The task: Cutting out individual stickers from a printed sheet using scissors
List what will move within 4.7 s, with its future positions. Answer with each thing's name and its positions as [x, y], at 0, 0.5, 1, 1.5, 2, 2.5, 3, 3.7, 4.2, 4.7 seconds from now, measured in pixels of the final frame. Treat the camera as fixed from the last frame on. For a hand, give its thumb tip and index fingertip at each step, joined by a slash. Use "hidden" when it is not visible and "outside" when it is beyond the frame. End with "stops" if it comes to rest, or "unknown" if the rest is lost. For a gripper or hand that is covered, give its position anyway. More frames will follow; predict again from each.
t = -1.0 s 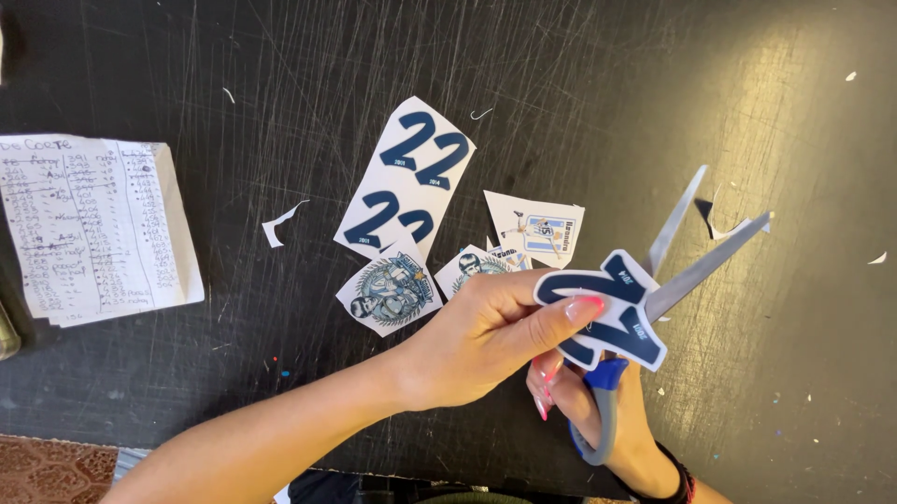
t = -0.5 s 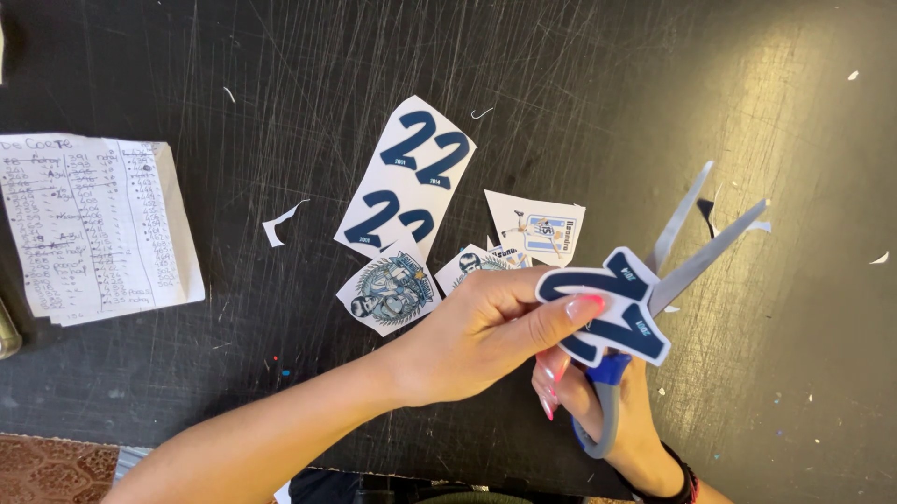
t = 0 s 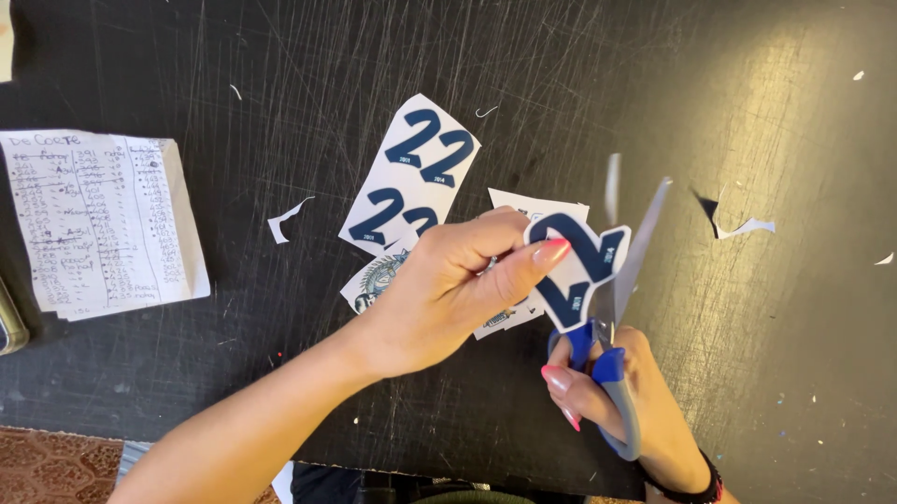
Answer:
navy number 22 sticker: [573, 266] [572, 275] [581, 277] [585, 284] [582, 274] [559, 291] [564, 310] [572, 314] [560, 268] [560, 257]
scissors with blue and gray handles: [605, 322] [608, 326] [609, 325] [612, 326] [608, 320] [596, 327] [602, 330] [604, 329] [607, 316] [640, 302]
left hand: [550, 255]/[488, 288] [550, 265]/[487, 293] [557, 273]/[498, 299] [561, 275]/[523, 314] [565, 269]/[575, 292] [578, 286]/[545, 338] [586, 305]/[555, 362] [592, 310]/[549, 372] [575, 278]/[523, 311] [566, 262]/[554, 283]
right hand: [540, 369]/[571, 409] [540, 380]/[577, 417] [538, 378]/[561, 410] [536, 371]/[555, 405] [534, 360]/[555, 400] [540, 385]/[528, 374] [534, 367]/[533, 378] [543, 365]/[551, 384] [535, 348]/[555, 388] [557, 329]/[573, 361]

